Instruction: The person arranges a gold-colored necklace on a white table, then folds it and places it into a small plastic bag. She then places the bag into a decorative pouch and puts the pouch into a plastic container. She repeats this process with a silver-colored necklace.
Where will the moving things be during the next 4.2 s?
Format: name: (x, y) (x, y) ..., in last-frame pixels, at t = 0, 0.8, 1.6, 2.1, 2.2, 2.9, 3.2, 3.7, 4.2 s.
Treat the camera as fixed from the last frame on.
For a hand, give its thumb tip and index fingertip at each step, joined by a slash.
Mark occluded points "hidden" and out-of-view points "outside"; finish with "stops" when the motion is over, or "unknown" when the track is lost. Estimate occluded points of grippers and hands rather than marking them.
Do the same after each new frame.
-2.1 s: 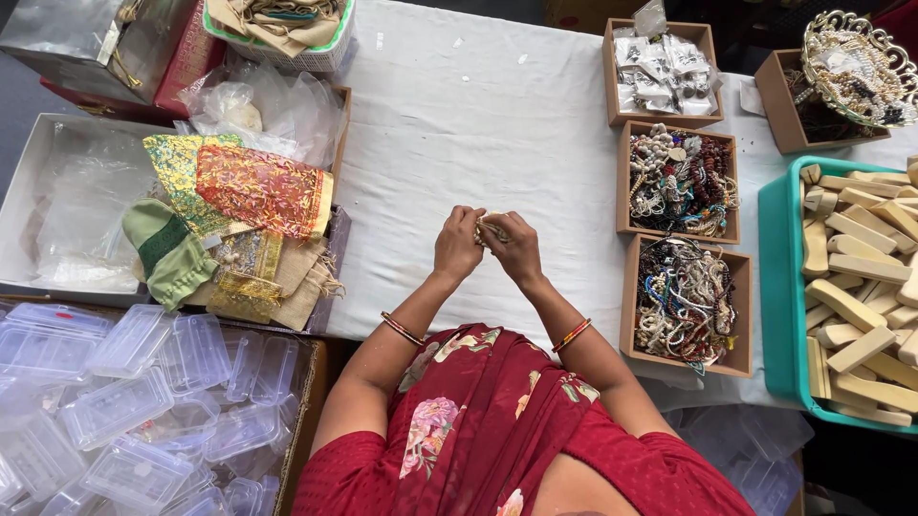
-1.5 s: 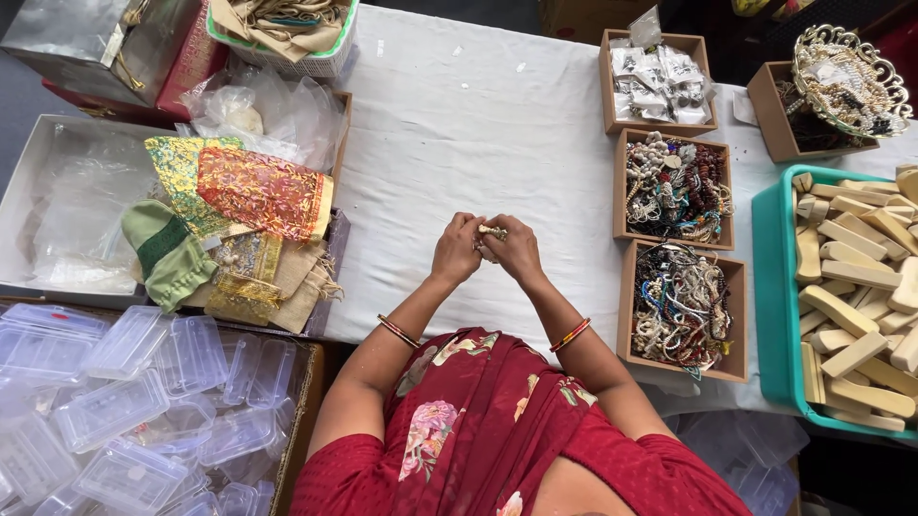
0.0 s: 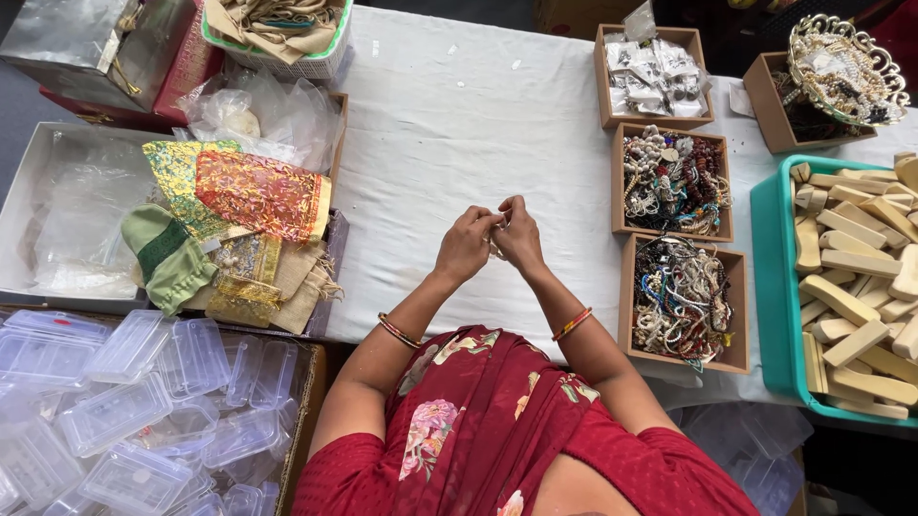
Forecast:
gold beaded necklace: (496, 236) (478, 237) (485, 209) (492, 245) (491, 241) (494, 234) (490, 241) stops
small clear plastic bag: (496, 239) (478, 237) (485, 209) (491, 245) (489, 242) (493, 235) (490, 241) stops
left hand: (487, 236)/(497, 217) (467, 233)/(481, 218) (468, 214)/(468, 212) (456, 267)/(467, 252) (469, 271)/(470, 252) (487, 257)/(486, 245) (496, 253)/(489, 230) (458, 237)/(457, 239) (469, 237)/(465, 238)
right hand: (492, 224)/(504, 210) (486, 243)/(485, 234) (504, 226)/(499, 216) (502, 255)/(515, 223) (482, 274)/(493, 235) (502, 259)/(503, 247) (506, 245)/(503, 235) (511, 230)/(507, 225) (513, 229)/(510, 224)

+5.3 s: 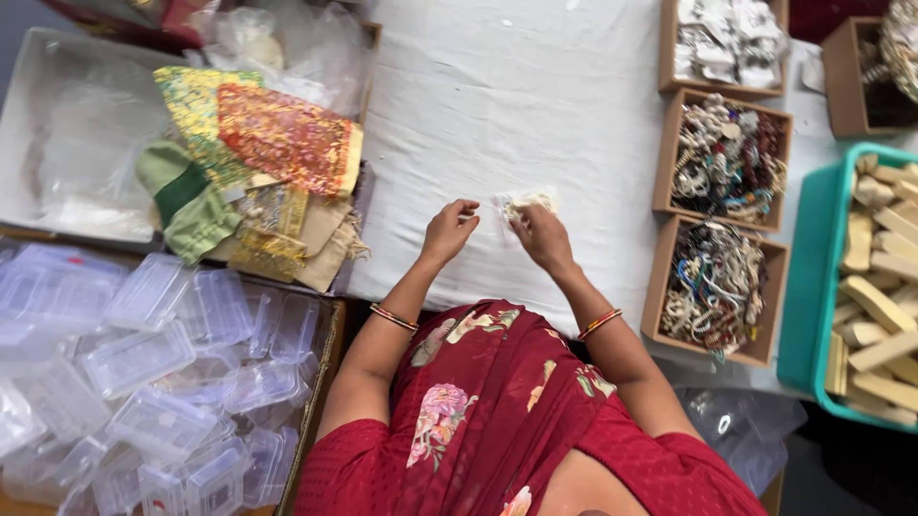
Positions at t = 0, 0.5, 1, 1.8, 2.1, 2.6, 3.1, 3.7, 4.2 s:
gold beaded necklace: (526, 206) (537, 208) (580, 210) (538, 200) hidden hidden hidden hidden hidden
small clear plastic bag: (525, 206) (534, 209) (580, 210) (541, 202) (518, 216) (527, 208) (495, 209) hidden hidden
red and gold pouch: (288, 138) (279, 131) (392, 142) (481, 178) (460, 199) (493, 155) (480, 151) (470, 141) (474, 125)
left hand: (476, 216)/(474, 204) (337, 163)/(325, 148) (425, 168)/(426, 162) (507, 219)/(513, 191) (496, 227)/(517, 202) (494, 214)/(505, 208) (466, 210)/(457, 194) (440, 191)/(441, 192) (453, 155)/(450, 151)
right hand: (511, 221)/(517, 209) (518, 224)/(515, 211) (592, 204)/(597, 206) (556, 208)/(554, 195) (517, 216)/(509, 206) (529, 209)/(528, 196) (500, 209)/(490, 213) (473, 178)/(474, 166) (479, 175)/(482, 169)

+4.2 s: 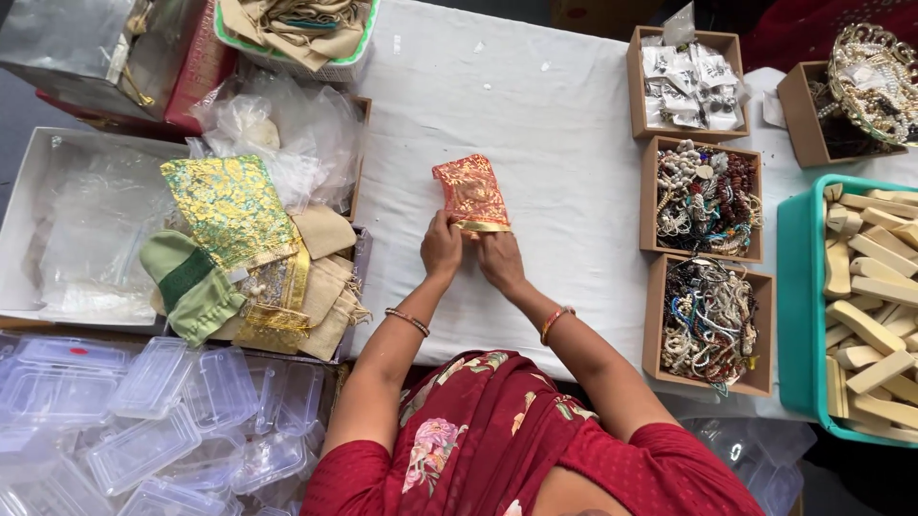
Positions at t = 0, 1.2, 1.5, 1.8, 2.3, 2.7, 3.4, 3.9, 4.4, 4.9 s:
red and gold pouch: (472, 195) (468, 190) (470, 190) (465, 188) (498, 218) (499, 223) (497, 230) (493, 236) (508, 226) (510, 231)
left hand: (453, 222)/(449, 219) (451, 241)/(446, 241) (452, 243)/(447, 241) (460, 235)/(456, 235) (447, 225)/(447, 219) (452, 247)/(458, 236) (463, 225)/(462, 223) (463, 227)/(465, 206) (502, 261)/(493, 237) (490, 247)/(498, 238)
right hand: (479, 240)/(482, 233) (458, 233)/(461, 207) (465, 241)/(468, 228) (466, 229)/(466, 206) (509, 186)/(509, 185) (550, 245)/(533, 236) (533, 230)/(538, 229) (530, 231)/(538, 223) (526, 202)/(533, 180) (526, 211)/(527, 205)

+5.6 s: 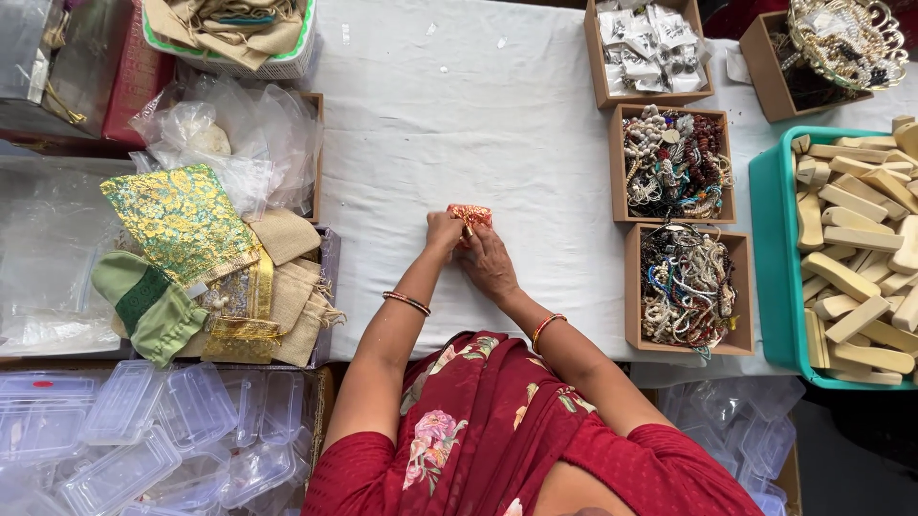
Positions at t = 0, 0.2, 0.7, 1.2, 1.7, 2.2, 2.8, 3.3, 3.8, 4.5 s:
red and gold pouch: (469, 221) (465, 219) (479, 219) (495, 223) (491, 230) (498, 232) (519, 226) (462, 240) (457, 237) (462, 231)
clear plastic container: (197, 404) (197, 404) (197, 404) (197, 404) (197, 404) (195, 378) (457, 224) (451, 233) (444, 223) (454, 225)
left hand: (463, 220)/(463, 218) (461, 215)/(456, 212) (478, 229)/(472, 214) (426, 254)/(409, 222) (144, 396)/(78, 399) (219, 387)/(179, 396) (482, 261)/(476, 237) (461, 272)/(434, 220) (458, 259)/(434, 215) (453, 260)/(432, 213)
right hand: (466, 254)/(470, 225) (481, 231)/(482, 213) (492, 216)/(486, 202) (515, 214)/(497, 210) (511, 225)/(493, 219) (517, 228)/(501, 222) (537, 228)/(533, 212) (477, 241)/(473, 232) (472, 237)/(472, 227) (474, 231)/(475, 224)

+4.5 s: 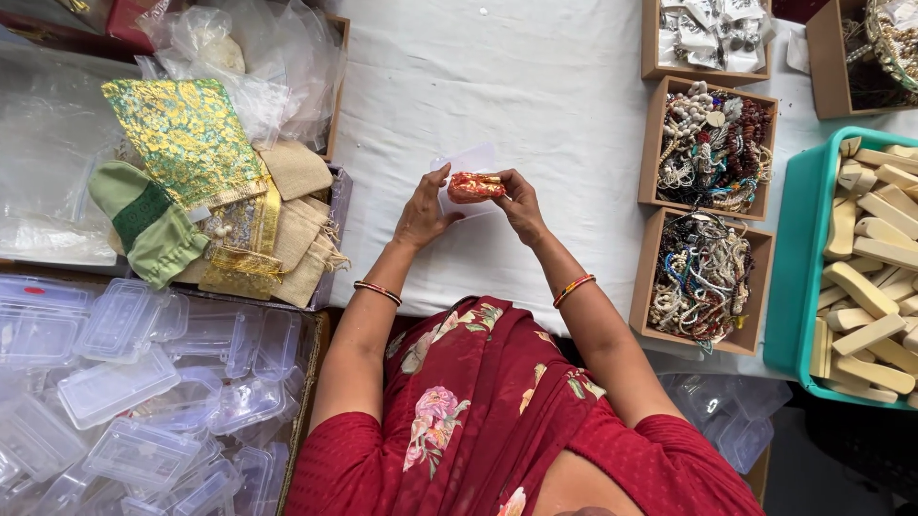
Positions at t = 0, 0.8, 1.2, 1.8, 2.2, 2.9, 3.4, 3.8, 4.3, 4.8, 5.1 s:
red and gold pouch: (476, 188) (468, 202) (466, 203) (473, 196) (470, 199) hidden hidden hidden hidden hidden hidden
clear plastic container: (468, 181) (469, 187) (470, 190) (475, 187) (470, 198) (470, 178) (461, 169) (466, 171) (549, 129) (588, 7) outside
left hand: (462, 217)/(448, 164) (468, 228)/(461, 182) (467, 223)/(458, 192) (463, 215)/(452, 185) (448, 214)/(459, 196) (452, 191)/(462, 159) (435, 175)/(463, 159) (436, 179)/(463, 160) (452, 180)/(448, 155) stops
right hand: (488, 189)/(490, 182) (481, 197)/(477, 180) (480, 215)/(476, 200) (490, 210)/(501, 180) (492, 213)/(485, 196) (486, 187)/(484, 161) (486, 178)/(481, 156) (488, 179)/(488, 170) (533, 159)/(543, 137) (588, 35)/(584, 5) (601, 11)/outside

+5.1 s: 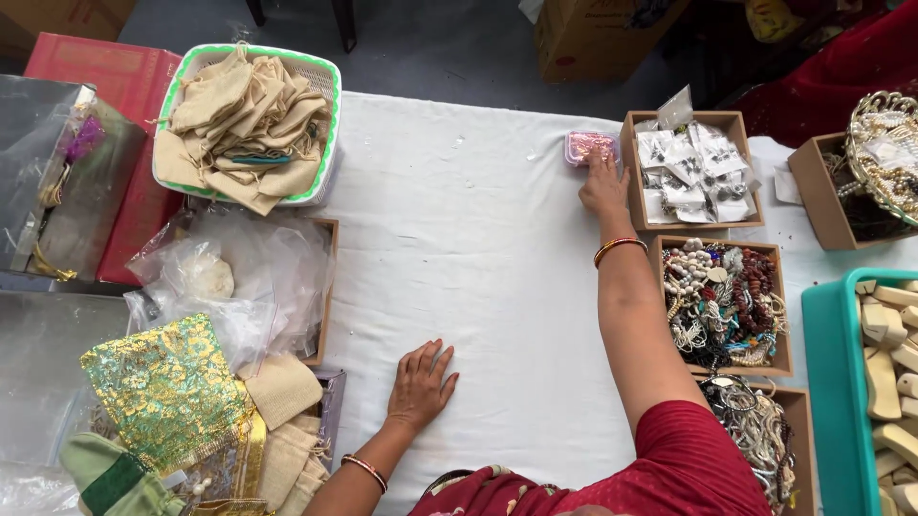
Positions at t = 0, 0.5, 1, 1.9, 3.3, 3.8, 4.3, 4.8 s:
silver chain necklace: hidden hidden hidden (778, 461) (554, 380) (531, 400) (539, 396) (541, 392)
left hand: (456, 375)/(450, 347) (458, 372)/(450, 343) (451, 390)/(444, 366) (452, 412)/(445, 389) (506, 424)/(508, 391) (487, 403)/(479, 402) (483, 405)/(478, 400) (483, 378)/(478, 374)
right hand: (593, 184)/(589, 152) (550, 295)/(559, 267) (596, 456)/(601, 431) (767, 460)/(770, 460) (528, 415)/(528, 384) (567, 391)/(571, 389) (601, 386)/(604, 383) (595, 380)/(585, 364)

